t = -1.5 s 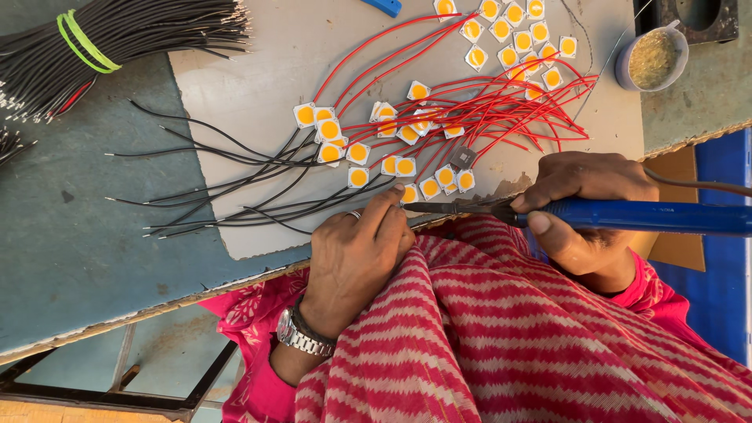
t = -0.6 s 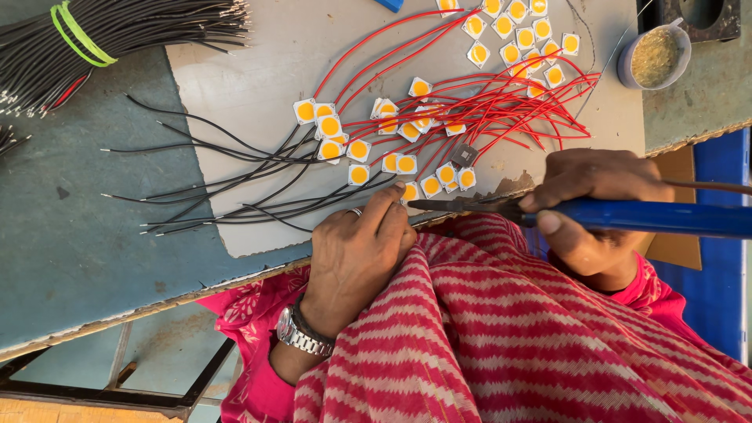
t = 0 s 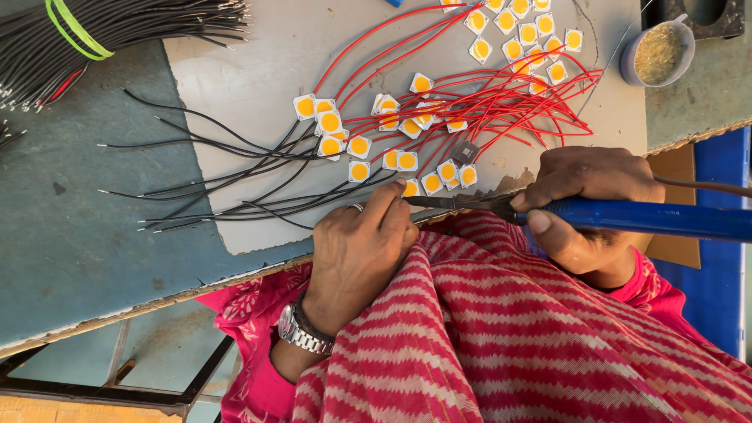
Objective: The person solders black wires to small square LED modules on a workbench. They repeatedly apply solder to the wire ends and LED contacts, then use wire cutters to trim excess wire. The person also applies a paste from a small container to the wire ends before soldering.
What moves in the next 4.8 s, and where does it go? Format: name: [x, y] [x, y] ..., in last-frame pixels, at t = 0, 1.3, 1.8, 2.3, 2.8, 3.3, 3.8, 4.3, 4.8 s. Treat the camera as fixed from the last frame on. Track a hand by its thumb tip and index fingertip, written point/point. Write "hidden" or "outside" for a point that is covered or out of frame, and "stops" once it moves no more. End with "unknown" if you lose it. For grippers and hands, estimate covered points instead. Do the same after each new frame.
blue soldering iron: [590, 214] [592, 215] [586, 165] [548, 152] [468, 111] [397, 75] [456, 35] [469, 24] [509, 23]
bunch of LED modules with red and black wires: [325, 125] [325, 125] [325, 125] [324, 126] [326, 138] [342, 124] [297, 83] outside outside
left hand: [406, 220]/[395, 214] [401, 220]/[394, 210] [394, 215]/[386, 212] [345, 210]/[259, 135] [293, 166]/[287, 179] [335, 152]/[307, 160] [268, 100]/[180, 116] outside outside
right hand: [528, 209]/[527, 198] [536, 213]/[537, 200] [601, 176]/[589, 152] [550, 180]/[553, 146] [460, 155]/[467, 108] [387, 138]/[383, 87] [415, 102]/[440, 34] [410, 96]/[461, 24] [434, 81]/[496, 22]

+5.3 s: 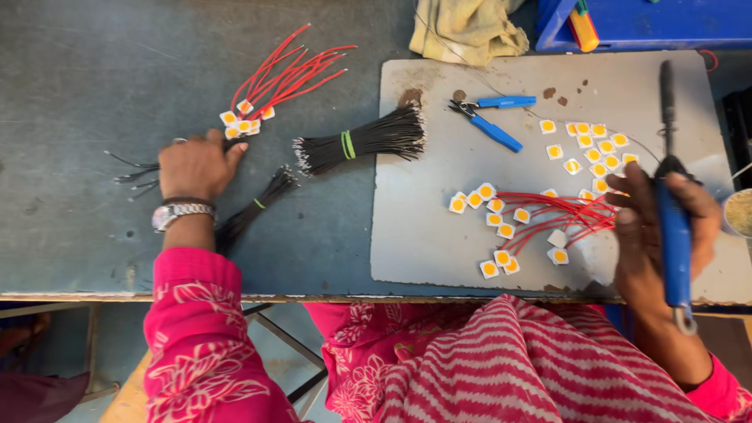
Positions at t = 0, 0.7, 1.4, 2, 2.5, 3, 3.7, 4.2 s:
blue soldering iron: [672, 197] outside outside outside hidden hidden hidden hidden
small black wire bundle with green band: [253, 210] [254, 209] [437, 226] [413, 217] [451, 243] [452, 221] [441, 225] [426, 238]
left hand: [254, 137]/[218, 137] [264, 209]/[246, 196] [424, 237]/[416, 228] [386, 225]/[385, 225] [427, 264]/[430, 254] [436, 242]/[436, 242] [434, 241]/[432, 235] [425, 235]/[430, 235]
right hand: [623, 208]/[672, 184] outside/[751, 272] outside outside outside [442, 233]/[442, 227] [442, 232]/[440, 240] [446, 230]/[429, 226]

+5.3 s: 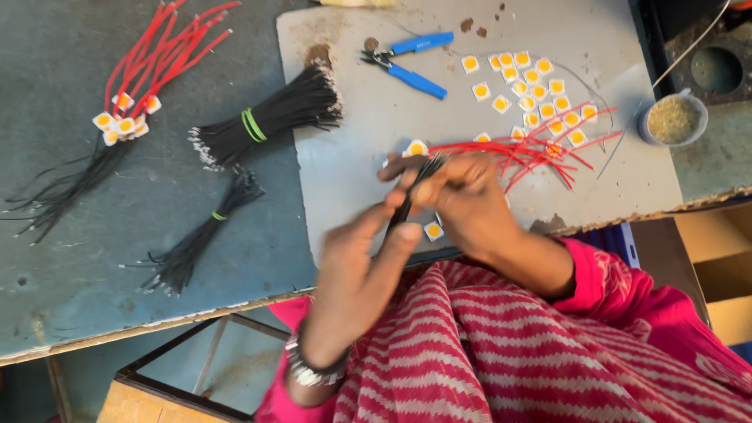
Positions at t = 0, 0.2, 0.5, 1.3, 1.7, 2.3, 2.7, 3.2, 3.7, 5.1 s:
blue-handled wire cutters: [405, 61] [405, 61] [405, 61] [405, 61] [405, 61] [405, 61] [405, 61] [399, 65] [499, 62] [461, 240]
handful of loose black wires: [409, 197] [410, 193] [404, 205] [400, 215] [396, 214] [395, 213] [387, 219] [386, 229] [395, 232] [393, 240]
left hand: [409, 227]/[407, 204] [403, 207]/[424, 212] [402, 219]/[418, 226] [401, 221]/[415, 232] [397, 224]/[409, 220] [392, 221]/[402, 226] [395, 223]/[397, 231] [395, 226]/[391, 240] [407, 228]/[403, 233] [417, 228]/[418, 229]
right hand: [429, 186]/[419, 184] [411, 203]/[407, 196] [412, 201]/[404, 177] [405, 213]/[398, 182] [403, 214]/[394, 176] [405, 214]/[397, 211] [416, 204]/[405, 195] [410, 97]/[387, 58] [521, 85]/[486, 58] [476, 247]/[443, 246]

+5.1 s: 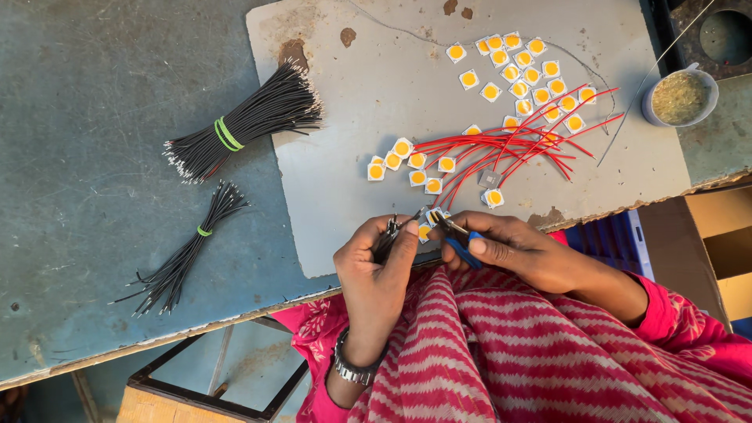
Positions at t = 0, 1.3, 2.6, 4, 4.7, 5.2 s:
blue-handled wire cutters: [456, 237] [445, 246] [429, 250] [431, 249] [379, 257] [431, 243]
handful of loose black wires: [387, 240] [384, 256] [370, 265] [381, 273] [331, 274] [334, 258]
left hand: [411, 227]/[412, 227] [404, 248]/[400, 230] [380, 256]/[376, 244] [393, 254]/[384, 245] [338, 269]/[343, 261] [346, 252]/[345, 240]
right hand: [472, 243]/[440, 241] [445, 259]/[431, 254] [440, 262]/[416, 257] [439, 261]/[422, 256] [386, 262]/[373, 271] [437, 259]/[398, 235]

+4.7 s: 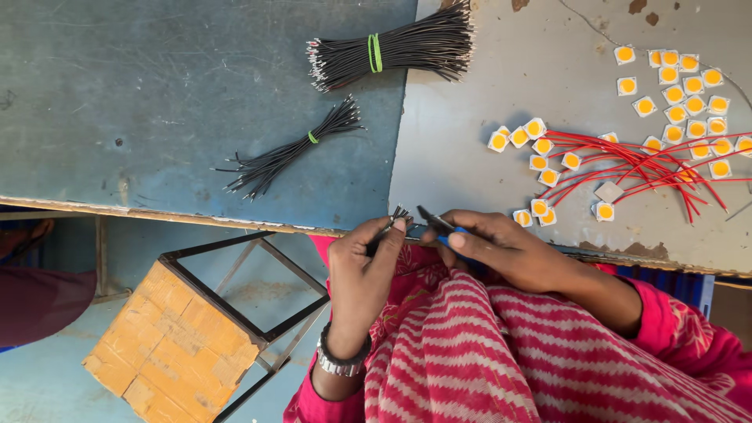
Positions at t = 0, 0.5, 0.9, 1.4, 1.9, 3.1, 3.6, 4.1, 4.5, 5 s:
blue-handled wire cutters: [447, 230] [525, 232] [488, 220] [508, 263] [586, 231] [542, 259] [538, 257] [535, 255] [463, 219] [527, 156]
handful of loose black wires: [388, 229] [395, 216] [394, 212] [417, 213] [442, 217] [469, 253] [462, 252] [459, 248] [400, 228] [401, 219]
left hand: [398, 227]/[403, 222] [410, 215]/[412, 204] [408, 212]/[410, 199] [424, 211]/[424, 209] [446, 214]/[437, 198] [474, 253]/[484, 232] [468, 247]/[481, 238] [466, 242]/[479, 233] [405, 219]/[413, 208] [401, 213]/[406, 219]
right hand: [450, 238]/[427, 243] [517, 250]/[479, 215] [496, 221]/[477, 206] [520, 273]/[470, 234] [622, 216]/[537, 203] [526, 288]/[503, 262] [516, 289]/[497, 260] [509, 284]/[511, 268] [448, 241]/[453, 235] [543, 168]/[515, 170]

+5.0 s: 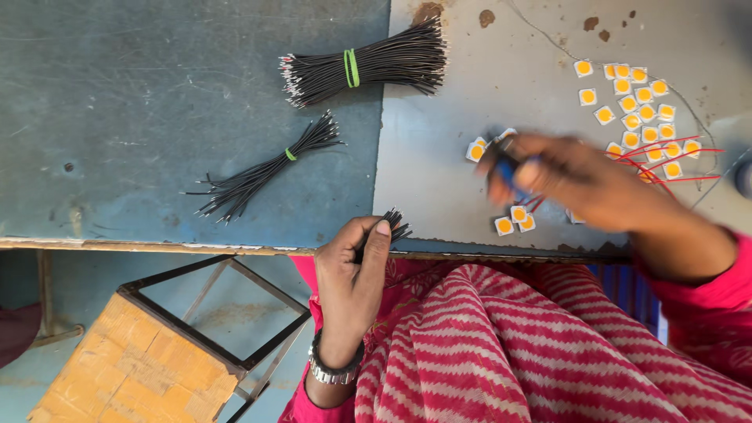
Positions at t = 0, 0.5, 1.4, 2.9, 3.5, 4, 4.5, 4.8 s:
blue-handled wire cutters: [508, 167] [515, 42] [554, 38] stops
handful of loose black wires: [383, 233] [412, 225] [484, 198] [483, 205] [467, 216] [401, 190] [438, 215] [488, 218]
left hand: [383, 226]/[389, 232] [407, 221]/[409, 233] [488, 206]/[497, 206] [491, 163]/[482, 173] [482, 189]/[472, 194] [414, 194]/[405, 203] [451, 212]/[445, 221] [490, 221]/[487, 228]
right hand: [519, 176]/[491, 179] [495, 61]/[499, 18] [496, 201]/[476, 206] [511, 161]/[499, 129] [509, 194]/[504, 160] unknown

